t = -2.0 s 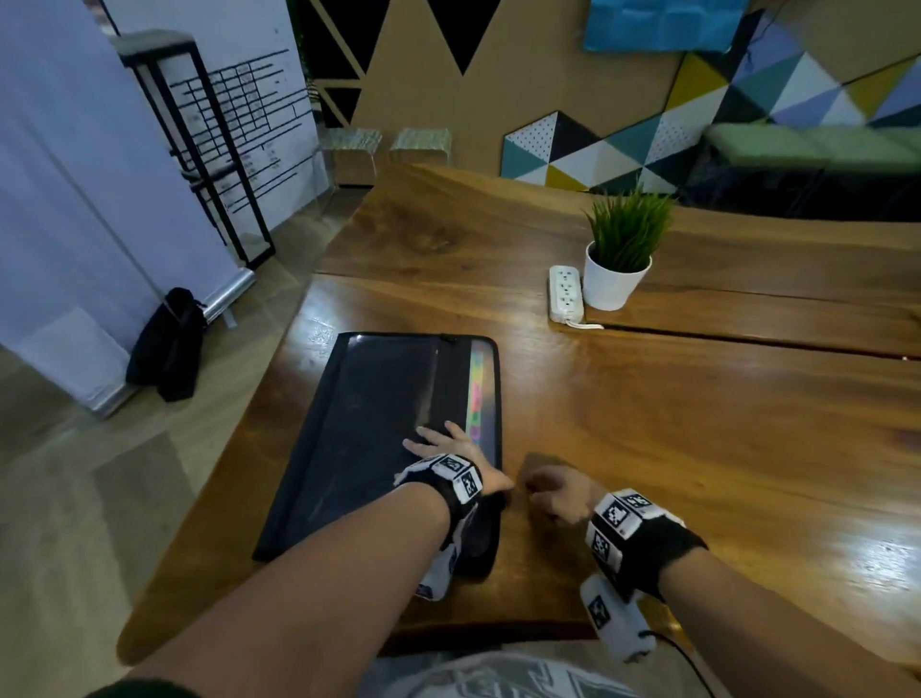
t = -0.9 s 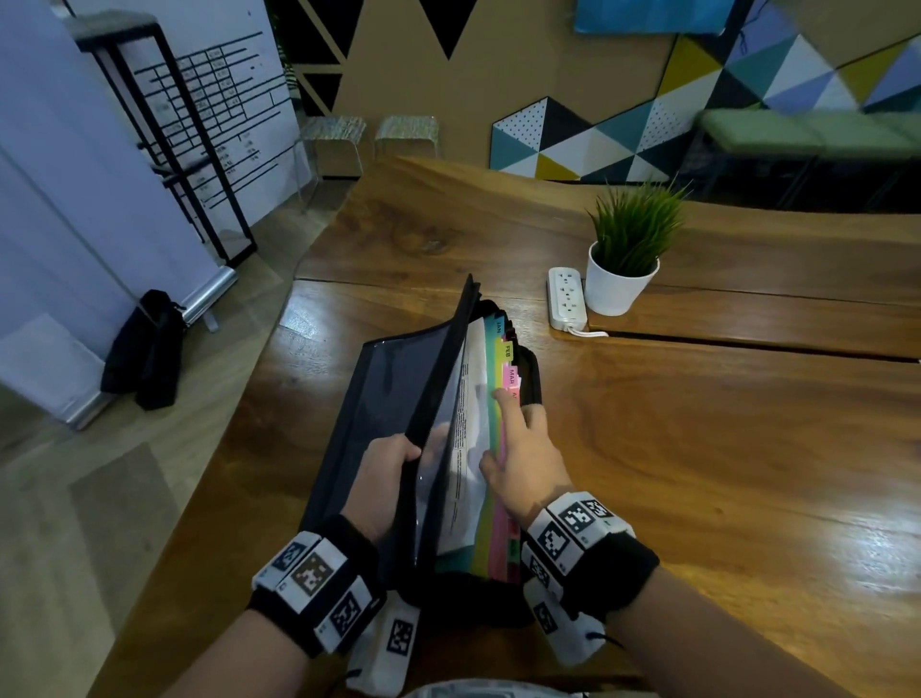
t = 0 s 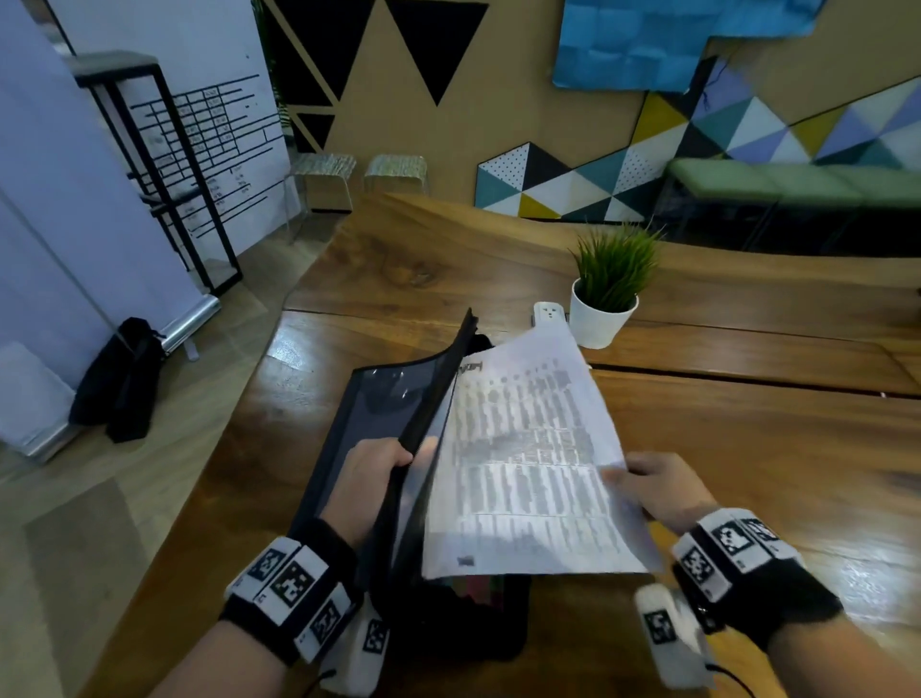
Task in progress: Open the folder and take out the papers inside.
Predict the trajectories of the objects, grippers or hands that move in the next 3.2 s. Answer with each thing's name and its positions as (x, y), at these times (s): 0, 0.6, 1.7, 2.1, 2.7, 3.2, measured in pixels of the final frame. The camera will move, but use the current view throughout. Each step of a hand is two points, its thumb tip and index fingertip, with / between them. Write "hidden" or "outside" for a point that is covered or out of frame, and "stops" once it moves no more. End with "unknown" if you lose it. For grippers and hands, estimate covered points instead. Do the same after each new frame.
black accordion folder: (410, 486) (431, 471) (410, 457) (426, 466) (404, 458) (403, 459)
paper labeled February: (530, 461) (621, 510) (624, 484) (624, 484) (624, 484) hidden
paper labeled April: hidden hidden hidden hidden (637, 447) (625, 518)
left hand: (406, 453)/(383, 464) (365, 422)/(370, 451) (319, 419)/(351, 418) (391, 433)/(371, 451) (317, 405)/(341, 427) (299, 414)/(355, 400)
right hand: (601, 471)/(603, 493) (690, 532)/(703, 558) (418, 431)/(417, 391) (424, 467)/(444, 480) (720, 493)/(721, 513) (676, 500)/(700, 476)

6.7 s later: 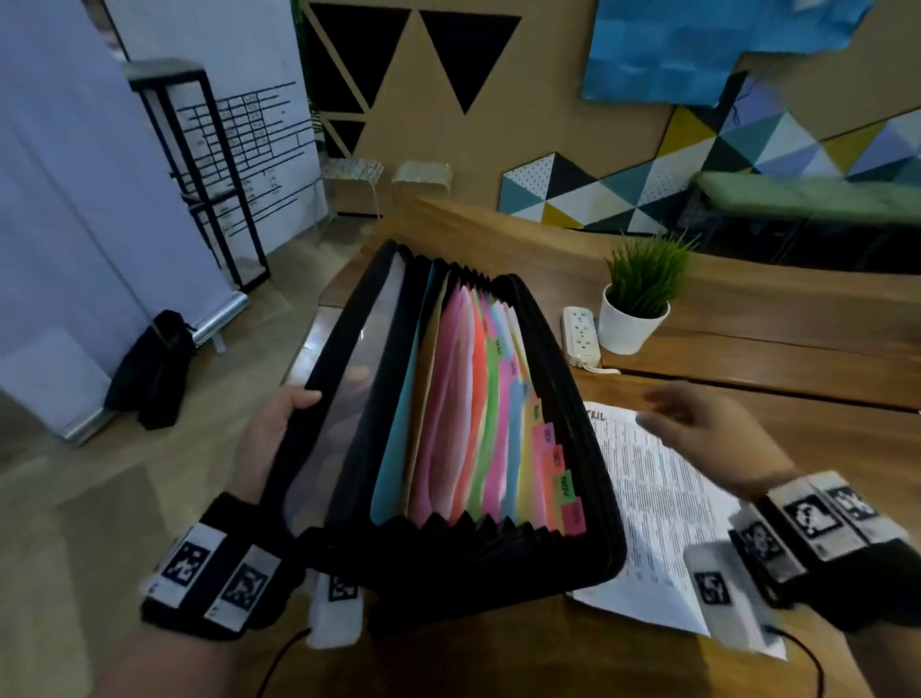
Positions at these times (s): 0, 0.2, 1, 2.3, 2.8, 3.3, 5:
black accordion folder: hidden (455, 442) (477, 450) hidden hidden (471, 445) hidden
paper labeled January: hidden hidden (520, 446) (659, 508) (678, 522) (678, 522) hidden
right hand: (626, 424)/(626, 404) (516, 391)/(505, 364) (537, 449)/(521, 430) (733, 547)/(736, 541) (639, 443)/(623, 419) (529, 422)/(530, 378) (749, 545)/(774, 518)

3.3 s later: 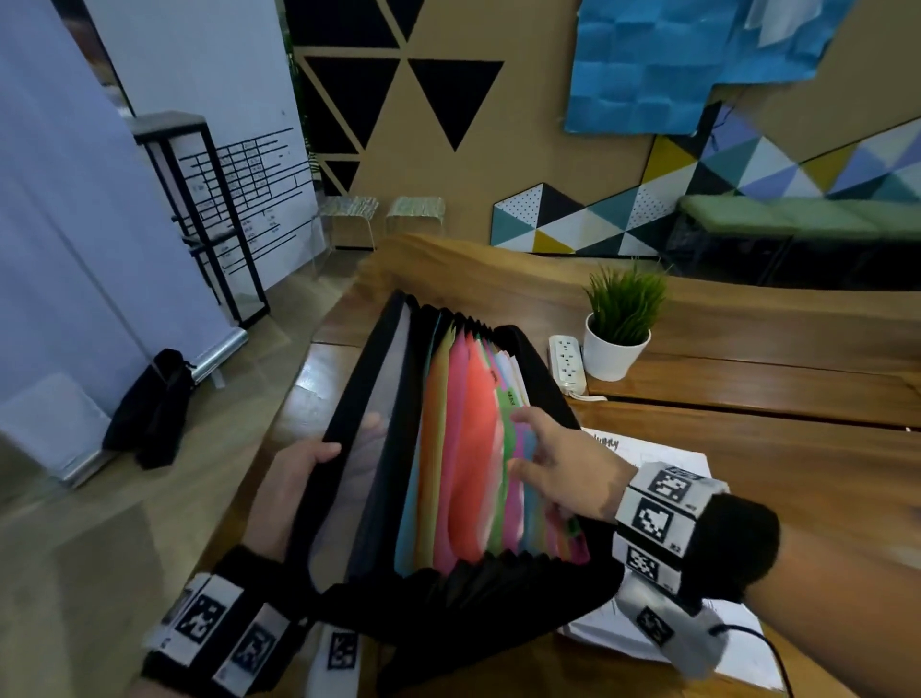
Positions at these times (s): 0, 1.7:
right hand: (503, 456)/(505, 412) (734, 572)/(759, 543)

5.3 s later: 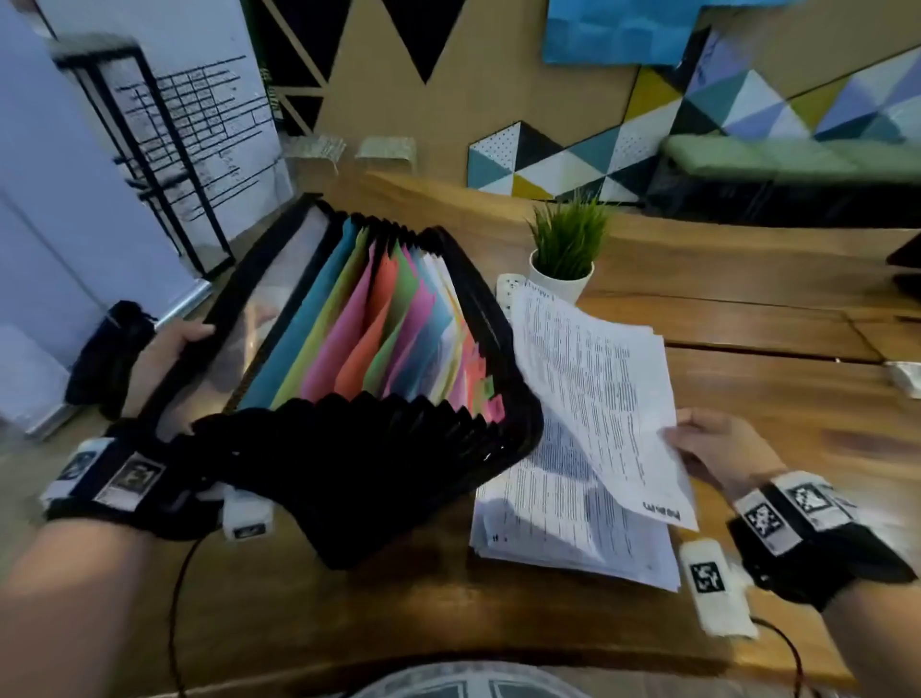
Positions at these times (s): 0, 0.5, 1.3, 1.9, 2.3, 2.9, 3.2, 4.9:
black accordion folder: hidden (331, 377) (332, 384) (337, 376) (347, 388) (367, 381) (344, 378) (367, 385)
paper labeled August: (604, 396) (569, 469) (569, 469) (569, 469) (569, 469) hidden hidden hidden
papers labeled August: hidden hidden hidden hidden (501, 221) (581, 467) (497, 434) (497, 434)
right hand: (664, 438)/(660, 443) (625, 417)/(640, 393) (352, 422)/(342, 376) (391, 390)/(415, 398) (598, 261)/(639, 283) (654, 498)/(671, 498) (459, 301)/(450, 292) (421, 400)/(440, 394)

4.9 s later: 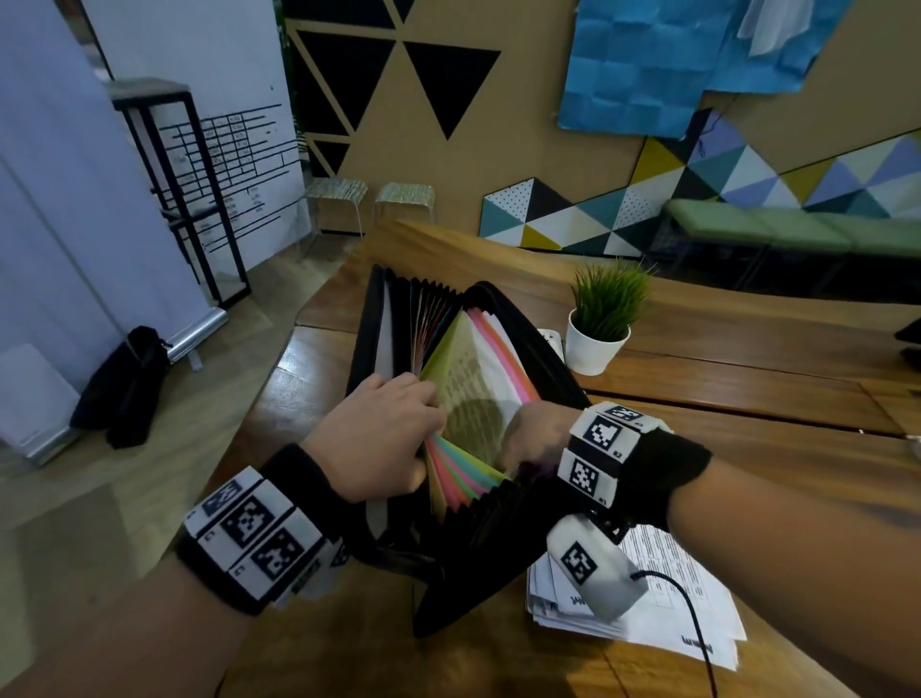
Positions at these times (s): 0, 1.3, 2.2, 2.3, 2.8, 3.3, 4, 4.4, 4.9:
black accordion folder: (458, 449) (454, 448) (439, 447) (438, 444) (434, 444) (435, 439) (430, 440) (449, 436) (445, 434)
paper labeled June: (482, 391) (629, 517) (598, 476) (598, 476) (598, 476) (598, 476) hidden hidden hidden
paper labeled November: hidden hidden (467, 390) (454, 395) (456, 390) (617, 312) (626, 472) stops
left hand: (431, 454)/(440, 441) (408, 456)/(408, 464) (411, 442)/(468, 411) (394, 453)/(423, 448) (393, 457)/(419, 442) (385, 460)/(403, 435) (399, 430)/(456, 367) (426, 421)/(435, 427) (422, 431)/(471, 402)
right hand: (500, 463)/(511, 457) (729, 552)/(693, 524) (465, 474)/(440, 480) (473, 448)/(469, 465) (496, 451)/(496, 450) (722, 403)/(711, 378) (674, 417)/(668, 408) (521, 431)/(547, 449) (502, 447)/(462, 453)

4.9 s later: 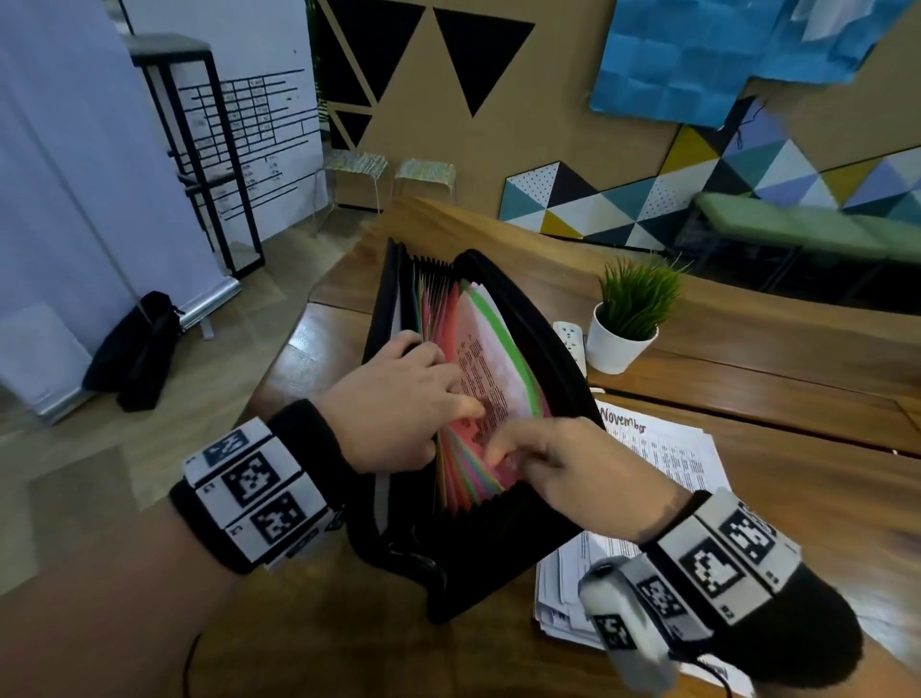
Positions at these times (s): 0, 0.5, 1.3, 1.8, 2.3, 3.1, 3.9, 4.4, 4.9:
black accordion folder: (463, 435) (461, 433) (469, 435) (452, 443) (416, 486) (414, 438) (443, 429) (472, 433) (489, 453)
paper labeled November: (492, 367) (490, 377) (663, 310) (695, 524) (677, 569) (677, 569) (677, 569) (677, 569) hidden
paper labeled October: hidden hidden hidden hidden hidden (430, 367) (458, 394) (700, 300) (673, 527)
left hand: (439, 428)/(492, 400) (420, 442)/(431, 441) (442, 428)/(439, 440) (408, 430)/(503, 365) (401, 492)/(473, 447) (407, 452)/(469, 417) (425, 424)/(436, 427) (446, 407)/(469, 410) (472, 427)/(487, 445)
right hand: (526, 454)/(482, 457) (521, 433)/(549, 432) (778, 366)/(785, 386) (777, 569)/(783, 577) (709, 391)/(702, 386) (496, 411)/(506, 424) (494, 427)/(503, 428) (787, 361)/(800, 383) (723, 589)/(761, 608)

